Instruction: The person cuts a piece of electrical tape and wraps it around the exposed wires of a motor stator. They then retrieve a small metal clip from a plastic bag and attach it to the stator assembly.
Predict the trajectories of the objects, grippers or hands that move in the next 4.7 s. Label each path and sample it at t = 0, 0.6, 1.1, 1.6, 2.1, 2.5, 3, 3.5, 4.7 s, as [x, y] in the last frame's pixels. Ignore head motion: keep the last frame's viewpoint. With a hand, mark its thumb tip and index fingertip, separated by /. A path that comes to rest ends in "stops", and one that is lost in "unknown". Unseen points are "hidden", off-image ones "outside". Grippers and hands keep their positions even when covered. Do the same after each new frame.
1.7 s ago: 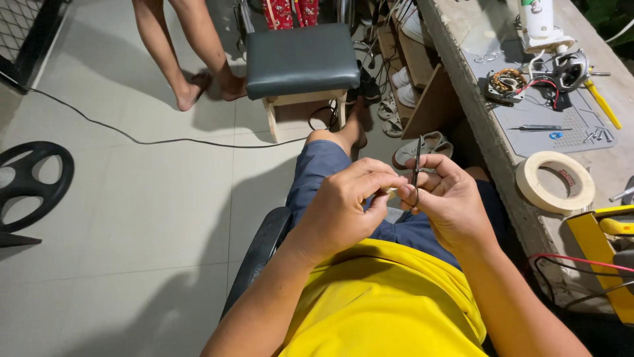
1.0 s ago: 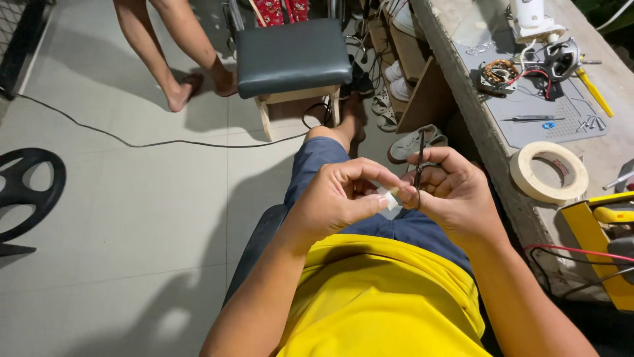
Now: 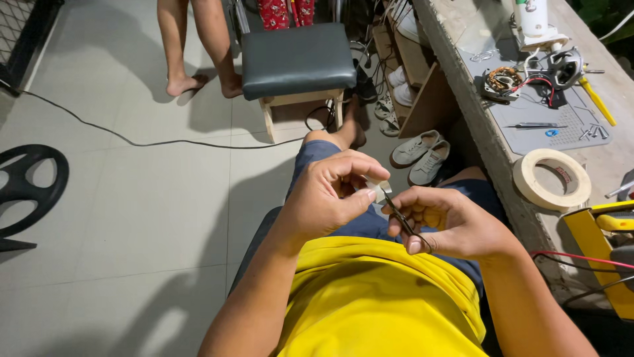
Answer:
piece of masking tape: [380, 190] [381, 190] [380, 188] [382, 192] [380, 192] [386, 195] [386, 198] stops
left hand: [374, 194]/[386, 176] [376, 196]/[387, 177] [374, 189]/[387, 178] [374, 192]/[390, 181] [375, 197]/[392, 182] [379, 199]/[393, 185] [381, 203]/[394, 185] [383, 205]/[399, 181] [384, 205]/[397, 189]
right hand: [405, 254]/[390, 218] [398, 256]/[388, 227] [422, 257]/[393, 218] [413, 250]/[388, 216] [404, 254]/[394, 224] stops

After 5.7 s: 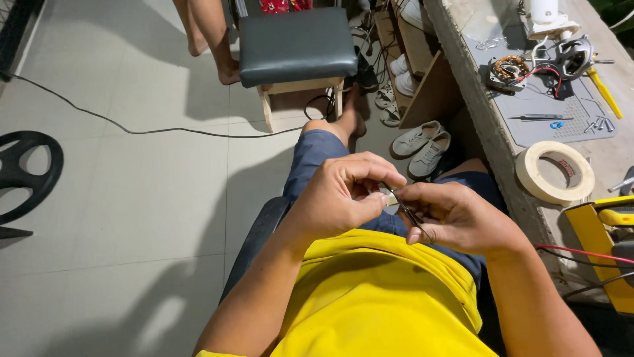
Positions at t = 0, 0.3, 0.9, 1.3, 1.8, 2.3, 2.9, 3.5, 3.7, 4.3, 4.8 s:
small metal scissors: [407, 211] [409, 213] [399, 214] [406, 219] [402, 211] [402, 186] [438, 151] [617, 137] outside [616, 153] outside
piece of masking tape: [389, 199] [389, 200] [383, 202] [388, 192] [386, 186] [375, 184] [421, 154] [499, 112] [515, 104] [572, 111] [601, 103]
left hand: [386, 199]/[402, 184] [387, 200]/[403, 188] [383, 207]/[405, 189] [386, 201]/[399, 166] [384, 187]/[391, 159] [374, 179]/[373, 150] [420, 148]/[427, 138] [497, 107]/[510, 100] [514, 99]/[525, 93] [575, 105]/[592, 100] [598, 98]/[617, 93]
right hand: [402, 238]/[387, 205] [402, 241]/[385, 205] [403, 243]/[384, 205] [403, 251]/[382, 205] [394, 242]/[393, 173] [396, 214]/[402, 144] [430, 174]/[446, 151] [585, 142]/[604, 149] [603, 154]/[609, 153] [596, 162]/[595, 157] [626, 109]/[617, 106]

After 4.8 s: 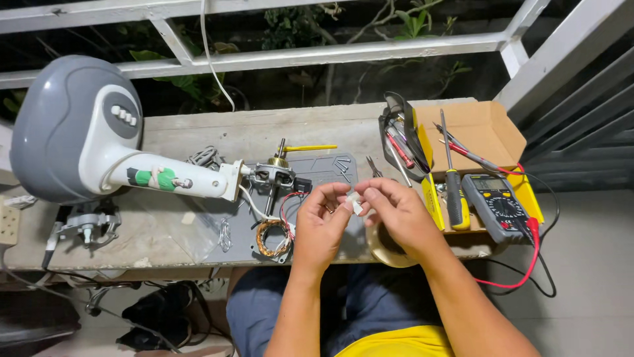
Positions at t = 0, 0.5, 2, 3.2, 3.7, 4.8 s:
piece of masking tape: [355, 201] [363, 206] [350, 205] [357, 208] [346, 231] [302, 266]
narrow strip of masking tape: hidden hidden hidden [364, 204] hidden [369, 220]
left hand: [350, 203]/[347, 186] [360, 209]/[361, 189] [342, 208]/[343, 203] [351, 207]/[353, 206] [337, 218]/[337, 203] [295, 285]/[288, 267]
right hand: [370, 191]/[357, 187] [374, 198]/[366, 201] [359, 206]/[358, 185] [370, 203]/[365, 200] [381, 212]/[379, 211] [316, 260]/[311, 253]

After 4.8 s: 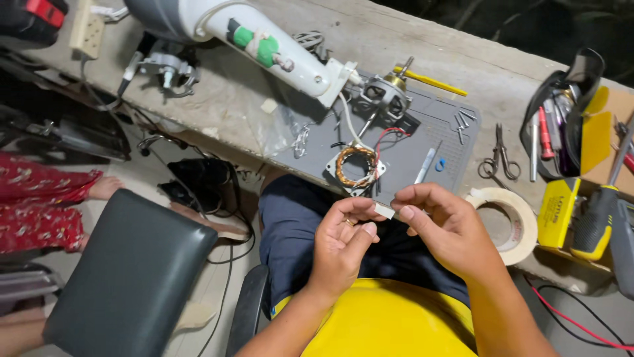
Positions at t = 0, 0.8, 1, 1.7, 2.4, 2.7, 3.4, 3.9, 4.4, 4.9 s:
piece of masking tape: [384, 210] [342, 203] [353, 196] [351, 198] [370, 175] [377, 173] [362, 182] stops
left hand: [372, 226]/[370, 204] [332, 219]/[328, 200] [326, 216]/[319, 198] [325, 206]/[315, 186] [326, 194]/[317, 167] [340, 192]/[335, 169] [350, 186]/[355, 178] [352, 187]/[358, 178] [354, 185]/[359, 176] [356, 188]/[360, 182]
right hand: [403, 211]/[397, 200] [356, 202]/[354, 197] [366, 194]/[359, 191] [361, 188]/[357, 185] [378, 173]/[377, 160] [389, 173]/[385, 173] [373, 184]/[371, 182] [370, 183]/[369, 180] stops

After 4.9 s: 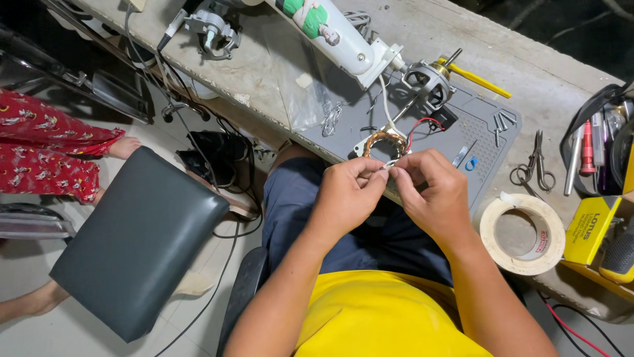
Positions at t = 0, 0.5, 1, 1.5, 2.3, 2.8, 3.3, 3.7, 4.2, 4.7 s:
right hand: [396, 168]/[396, 167] [395, 168]/[397, 166] [400, 168]/[396, 173] [396, 163]/[394, 168] [390, 163]/[389, 165] [393, 165]/[390, 163] [401, 160]/[394, 159] [399, 159]/[396, 159] [409, 158]/[400, 153] [408, 165]/[410, 141]

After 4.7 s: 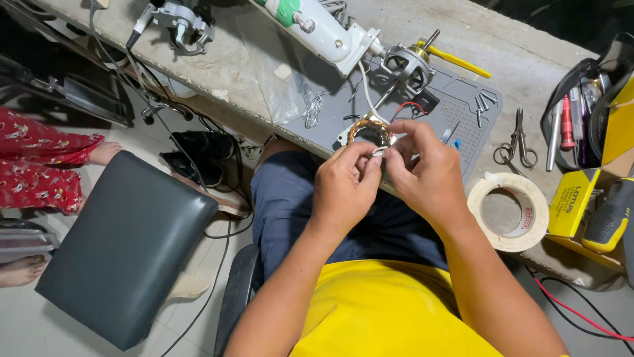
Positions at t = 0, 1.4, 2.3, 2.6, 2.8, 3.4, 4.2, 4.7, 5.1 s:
right hand: [392, 152]/[392, 128] [385, 147]/[384, 152] [394, 149]/[392, 150] [389, 149]/[391, 151] [389, 152]/[391, 152] [387, 154]/[386, 152] [401, 152]/[395, 147] [409, 150]/[403, 145] [403, 155]/[399, 151]

